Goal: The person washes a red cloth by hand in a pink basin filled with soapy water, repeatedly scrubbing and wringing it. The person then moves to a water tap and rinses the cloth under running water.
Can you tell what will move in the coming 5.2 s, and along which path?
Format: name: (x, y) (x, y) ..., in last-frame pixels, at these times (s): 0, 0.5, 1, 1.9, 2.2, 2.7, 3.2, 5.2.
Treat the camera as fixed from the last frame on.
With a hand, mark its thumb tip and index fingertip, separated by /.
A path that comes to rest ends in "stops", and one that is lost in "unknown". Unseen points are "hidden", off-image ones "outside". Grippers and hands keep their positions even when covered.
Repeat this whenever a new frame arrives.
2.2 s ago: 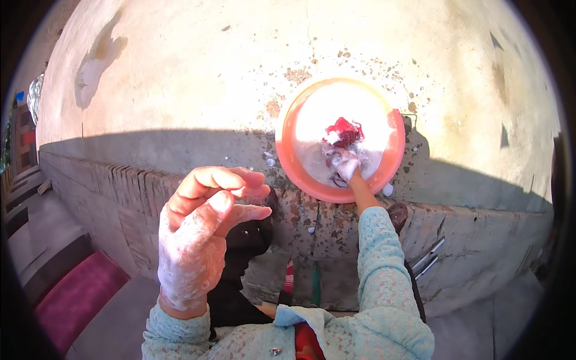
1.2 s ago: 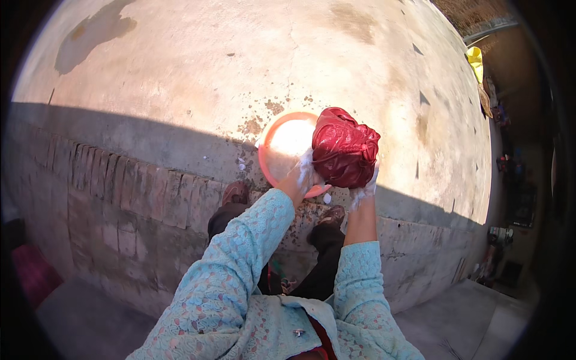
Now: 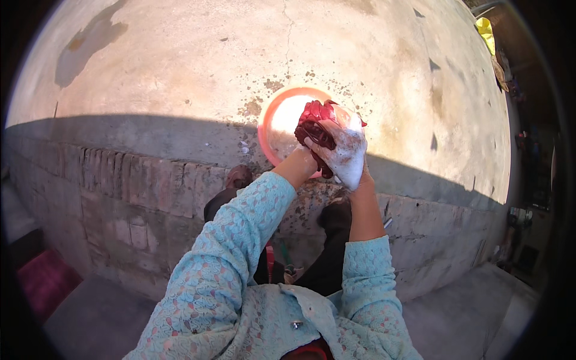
red cloth: (316, 130) (340, 143) (324, 159) (311, 143) (369, 128) (341, 131) (350, 147) (327, 101)
left hand: (337, 131)/(345, 128) (367, 119)/(376, 126) (305, 71)/(341, 72) (323, 127)/(331, 122) (351, 140)/(347, 122) (346, 125)/(349, 114) (351, 158)/(352, 133) (336, 113)/(341, 108)
right hand: (314, 143)/(323, 126) (370, 133)/(364, 126) (347, 129)/(333, 116) (322, 151)/(329, 132) (374, 129)/(382, 118) (376, 116)/(379, 109) (328, 135)/(329, 125) (327, 124)/(346, 115)

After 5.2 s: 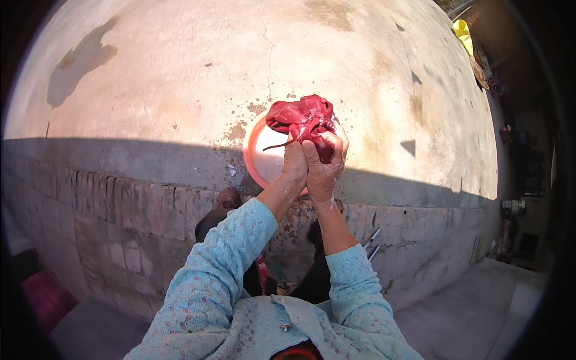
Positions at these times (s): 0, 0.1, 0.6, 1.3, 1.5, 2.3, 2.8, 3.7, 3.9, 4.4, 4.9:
red cloth: (304, 121) (323, 130) (324, 146) (334, 153) (334, 161) (321, 154) (323, 150) (329, 155) (306, 150) (330, 158) (307, 148)
left hand: (314, 132)/(318, 127) (326, 139)/(326, 129) (322, 139)/(324, 133) (324, 132)/(329, 129) (329, 137)/(336, 133) (306, 117)/(315, 128) (307, 122)/(326, 125) (314, 128)/(335, 133) (301, 123)/(316, 124) (317, 124)/(324, 118) (299, 112)/(320, 119)
right hand: (305, 144)/(322, 133) (339, 129)/(343, 132) (340, 137)/(344, 123) (358, 139)/(348, 132) (356, 139)/(349, 133) (325, 137)/(331, 127) (334, 136)/(339, 125) (344, 137)/(347, 127) (301, 163)/(311, 149) (353, 143)/(350, 140) (283, 185)/(312, 132)

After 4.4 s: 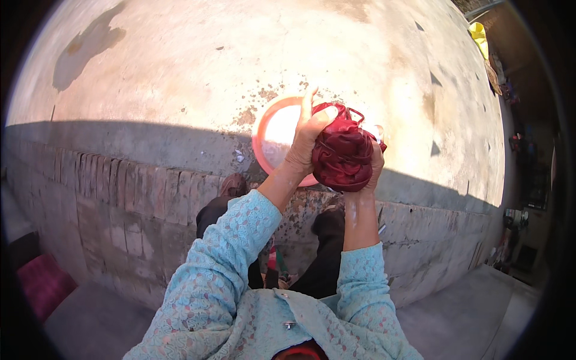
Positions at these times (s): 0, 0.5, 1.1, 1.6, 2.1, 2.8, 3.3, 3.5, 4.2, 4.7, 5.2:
red cloth: (343, 151) (320, 140) (358, 142) (357, 151) (338, 137) (321, 130) (310, 130) (310, 130) (306, 128) (292, 135) (327, 135)
left hand: (332, 115)/(339, 108) (313, 101)/(335, 110) (351, 128)/(345, 133) (346, 129)/(343, 135) (325, 96)/(335, 101) (303, 101)/(306, 97) (308, 100)/(309, 97) (292, 105)/(296, 100) (273, 114)/(274, 113) (284, 107)/(291, 105) (308, 117)/(304, 119)
right hand: (367, 137)/(364, 134) (292, 178)/(327, 123) (373, 133)/(360, 128) (372, 130)/(354, 126) (369, 127)/(357, 116) (339, 133)/(345, 122) (338, 143)/(343, 137) (307, 158)/(314, 140) (295, 165)/(292, 158) (319, 155)/(315, 151) (399, 147)/(390, 122)

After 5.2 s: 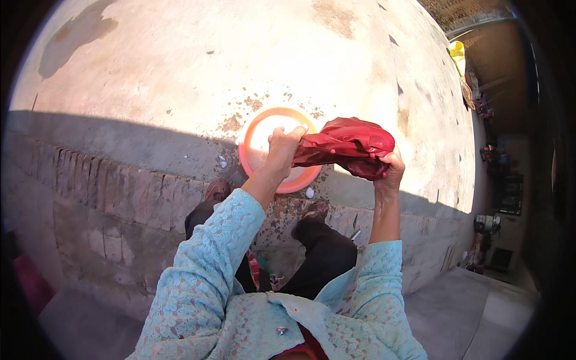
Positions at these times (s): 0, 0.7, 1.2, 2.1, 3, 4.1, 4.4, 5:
red cloth: (349, 147) (337, 144) (324, 140) (372, 158) (387, 153) (393, 183) (348, 159) (408, 175)
left hand: (303, 127)/(296, 129) (324, 129)/(328, 126) (321, 130)/(329, 126) (339, 144)/(348, 143) (309, 119)/(323, 127) (326, 159)/(320, 143) (305, 123)/(300, 110) (333, 192)/(349, 179)
right hand: (384, 157)/(376, 135) (348, 144)/(348, 128) (337, 139)/(342, 135) (369, 155)/(342, 141) (317, 153)/(324, 144) (325, 159)/(318, 159) (306, 144)/(308, 140) (303, 154)/(304, 144)

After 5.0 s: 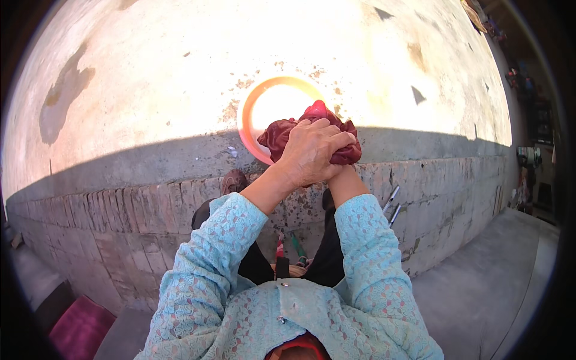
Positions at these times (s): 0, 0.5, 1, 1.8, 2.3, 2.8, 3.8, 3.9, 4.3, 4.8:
red cloth: (311, 133) (287, 133) (316, 111) (298, 111) (319, 117) (336, 101) (321, 101) (325, 99) (334, 104) (340, 121)
left hand: (335, 158)/(349, 138) (290, 98)/(288, 87) (291, 77)/(304, 75) (291, 89)/(300, 92) (306, 82)/(300, 78) (300, 84)/(309, 87) (319, 87)/(322, 95) (326, 89)/(325, 94) (327, 89)/(324, 96) (326, 96)/(321, 101)
right hand: (294, 123)/(294, 111) (304, 132)/(300, 119) (364, 103)/(327, 94) (287, 115)/(301, 104) (343, 101)/(324, 75) (356, 85)/(362, 81) (327, 92)/(331, 88) (336, 91)/(334, 85) (352, 85)/(333, 82) (350, 91)/(330, 89)

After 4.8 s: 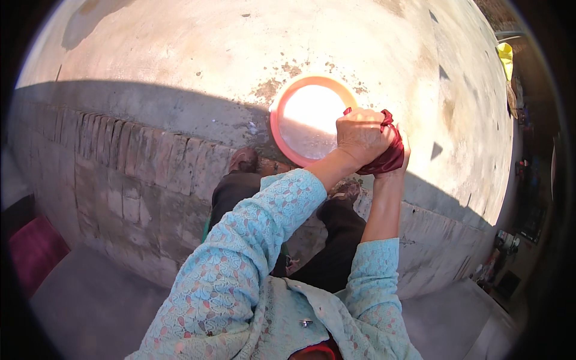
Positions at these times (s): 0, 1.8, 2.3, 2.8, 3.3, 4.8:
red cloth: (387, 151) (382, 122) (325, 121) stops
left hand: (385, 124)/(378, 126) (347, 64)/(348, 63) (325, 82)/(323, 84) (322, 73)/(324, 74) (325, 79)/(326, 79) (306, 107)/(306, 97)
right hand: (400, 127)/(385, 117) (430, 136)/(426, 124) (391, 150)/(394, 133) (376, 148)/(382, 137) (359, 143)/(365, 135) (333, 137)/(325, 133)

